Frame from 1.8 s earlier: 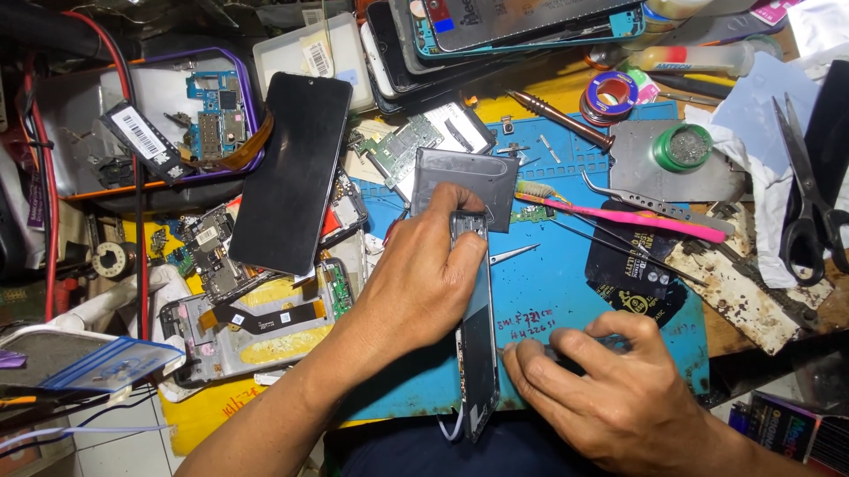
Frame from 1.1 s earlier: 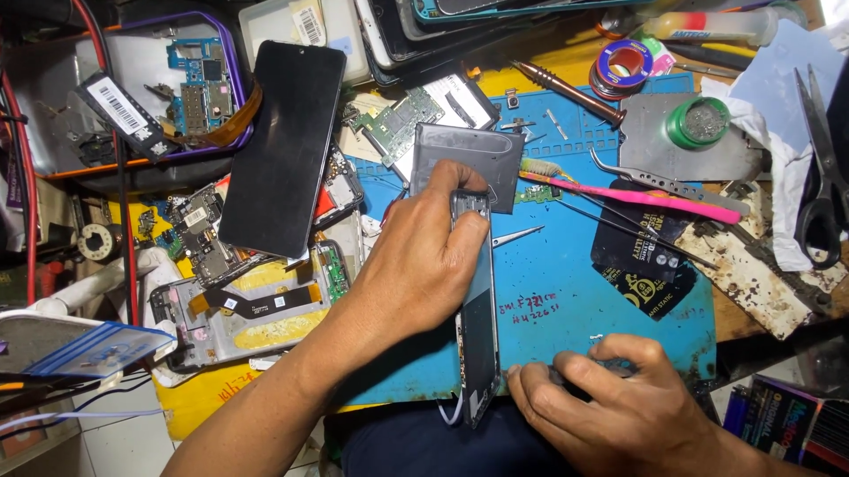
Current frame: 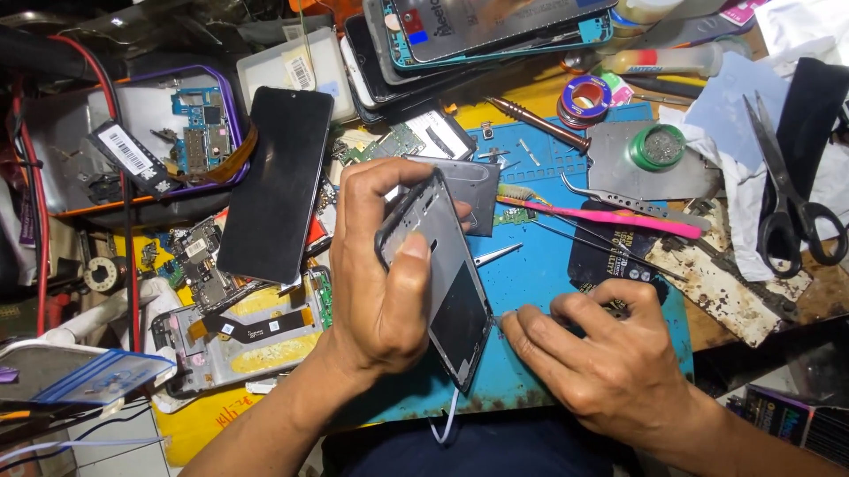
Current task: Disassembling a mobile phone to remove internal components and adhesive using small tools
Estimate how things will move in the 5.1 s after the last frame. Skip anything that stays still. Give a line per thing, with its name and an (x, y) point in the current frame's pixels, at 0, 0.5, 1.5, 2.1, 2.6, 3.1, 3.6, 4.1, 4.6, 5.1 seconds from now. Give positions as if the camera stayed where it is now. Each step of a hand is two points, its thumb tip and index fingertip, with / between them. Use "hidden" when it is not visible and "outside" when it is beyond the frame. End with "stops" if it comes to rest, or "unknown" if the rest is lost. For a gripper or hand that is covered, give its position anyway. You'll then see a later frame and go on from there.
grey phone chassis with black pad: (444, 285) (446, 299) (416, 294) (427, 285) (417, 256) (418, 259) (432, 278) (467, 317) (464, 296) (419, 239)
pink toothbrush: (600, 215) (600, 215) (600, 215) (600, 215) (596, 216) (570, 275) (595, 303) (623, 149) (623, 166) (569, 232)
flat metal scraper blade: hidden hidden (546, 302) (557, 297) (590, 309) stops
left hand: (412, 242)/(428, 179) (422, 299)/(426, 218) (348, 250)/(347, 179) (334, 240)/(394, 151) (301, 163)/(409, 138) (274, 169)/(366, 120) (284, 173)/(386, 128) (384, 190)/(486, 155) (429, 179)/(494, 158) (334, 248)/(396, 153)
right hand: (519, 315)/(512, 316) (522, 337)/(510, 326) (552, 314)/(544, 294) (547, 297)/(525, 304) (603, 231)/(603, 209) (588, 286)/(555, 255) (621, 315)/(593, 277) (622, 181)/(606, 135) (566, 215)/(550, 215) (560, 250)/(547, 243)

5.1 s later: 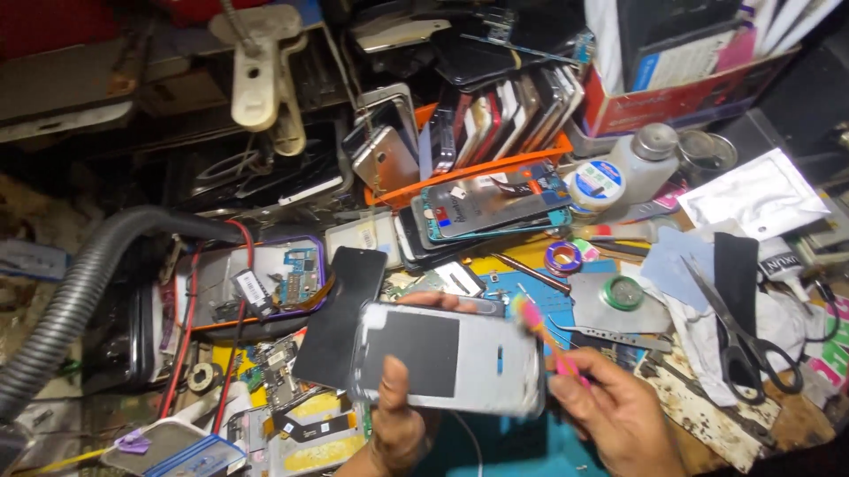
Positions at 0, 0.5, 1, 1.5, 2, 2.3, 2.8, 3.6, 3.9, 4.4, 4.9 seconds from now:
grey phone chassis with black pad: (448, 360) (479, 409) (479, 412) (472, 398) (448, 383) (469, 407) (469, 429) (458, 410) (464, 412) (435, 399) (499, 440)
pink toothbrush: (562, 360) (525, 364) (534, 341) (536, 367) (627, 349) (617, 345) stops
left hand: (395, 365)/(434, 301) (391, 343)/(477, 299) (398, 325)/(481, 305) (393, 323)/(465, 298) (389, 306)/(438, 276) (445, 334)/(468, 291) (457, 362)/(498, 330) (432, 329)/(470, 310) (436, 326)/(472, 311) (400, 315)/(435, 295) (495, 366)/(528, 345)
right hand: (559, 375)/(550, 369) (542, 376)/(528, 344) (551, 366)/(527, 333) (557, 391)/(524, 353) (639, 366)/(611, 331) (545, 391)/(544, 369) (518, 393)/(513, 382) (608, 358)/(599, 344) (602, 375)/(599, 355) (594, 395)/(598, 377) (594, 449)/(607, 442)

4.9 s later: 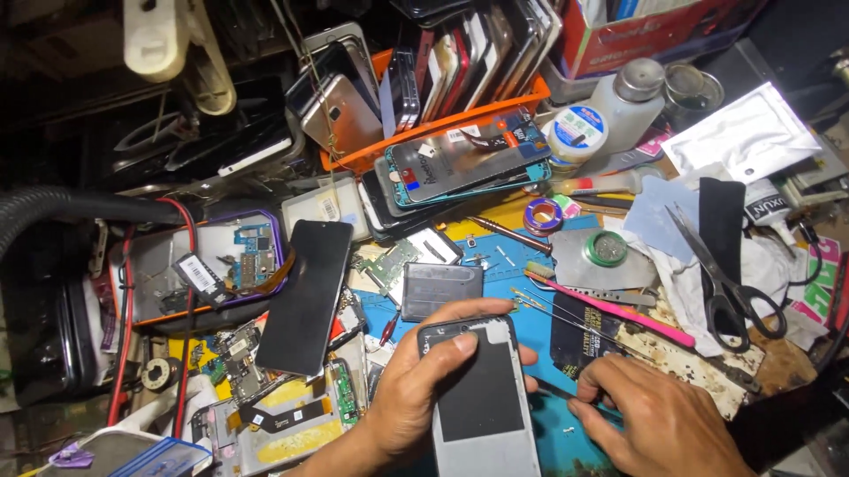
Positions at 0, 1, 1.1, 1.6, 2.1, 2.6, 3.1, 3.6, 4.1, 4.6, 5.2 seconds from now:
grey phone chassis with black pad: (480, 411) (472, 408) (473, 408) (475, 404) (459, 368) (442, 360) (433, 356) stops
flat metal scraper blade: (573, 399) (475, 355) (475, 354) (469, 351) (450, 326) (419, 336) (417, 329) (417, 321) (415, 322) stops
left hand: (473, 335)/(507, 309) (473, 350)/(499, 317) (473, 348)/(498, 316) (458, 348)/(491, 310) (395, 333)/(440, 286) (366, 320)/(432, 296) (379, 315)/(434, 295) (381, 311)/(444, 296) stops
right hand: (578, 405)/(590, 396) (494, 365)/(491, 359) (493, 365)/(490, 357) (492, 359)/(486, 359) (476, 336)/(470, 323) (436, 344)/(432, 330) (440, 338)/(426, 325) (438, 333)/(428, 321) (436, 330)/(426, 322) (429, 337)/(421, 327) (431, 338)/(421, 328)

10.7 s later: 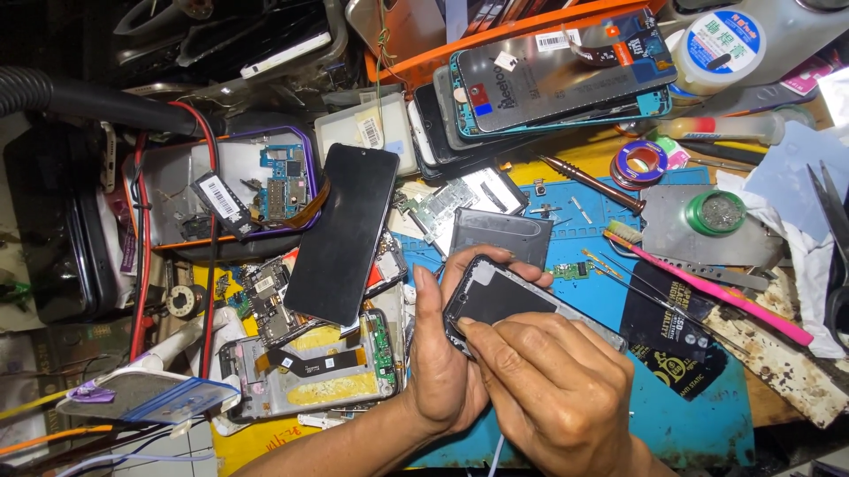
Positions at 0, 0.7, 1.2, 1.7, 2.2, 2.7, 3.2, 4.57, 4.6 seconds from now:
grey phone chassis with black pad: (515, 313) (503, 311) (501, 310) (511, 348) (519, 352) (518, 353) (519, 357) (530, 359) (534, 359)
flat metal scraper blade: hidden hidden hidden (518, 289) (507, 297) (511, 293) (513, 297) (528, 288) (537, 294)
left hand: (412, 269)/(501, 262) (406, 267)/(506, 260) (408, 266)/(505, 260) (441, 275)/(517, 262) (504, 308)/(533, 268) (505, 299)/(533, 270) (510, 306)/(530, 270) (508, 301)/(527, 268) (506, 300)/(530, 268)
right hand: (480, 336)/(465, 324) (479, 331)/(471, 317) (477, 332)/(473, 318) (530, 301)/(522, 287) (522, 306)/(513, 291) (525, 298)/(516, 290) (527, 307)/(519, 296) (543, 303)/(537, 284) (561, 301)/(555, 279)

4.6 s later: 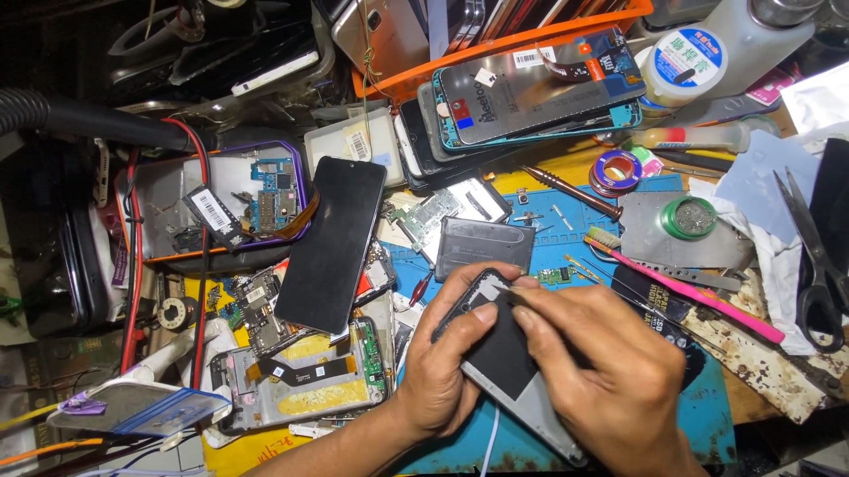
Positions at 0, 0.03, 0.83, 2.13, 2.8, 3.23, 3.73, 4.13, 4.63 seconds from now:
grey phone chassis with black pad: (515, 364) (518, 365) (525, 421) (503, 413) (502, 417) (500, 413) (501, 412) (508, 409) (514, 412)
pink toothbrush: (683, 286) (683, 286) (683, 286) (683, 286) (683, 286) (683, 286) (683, 286) (679, 279) (663, 323)
flat metal scraper blade: (511, 295) (520, 301) (528, 327) hidden hidden hidden hidden (634, 317) hidden
left hand: (492, 309)/(511, 276) (491, 307)/(514, 276) (489, 278)/(566, 275) (493, 292)/(555, 285) (506, 303)/(556, 287) (497, 289)/(569, 289) (490, 287)/(564, 278) (524, 332)/(559, 322) (533, 336)/(574, 333)
right hand: (526, 310)/(519, 291) (543, 307)/(536, 286) (540, 335)/(547, 334) (553, 332)/(549, 334) (541, 357)/(558, 349) (585, 315)/(584, 325) (577, 337)/(549, 328) (645, 275)/(651, 260) (644, 331)/(623, 294)

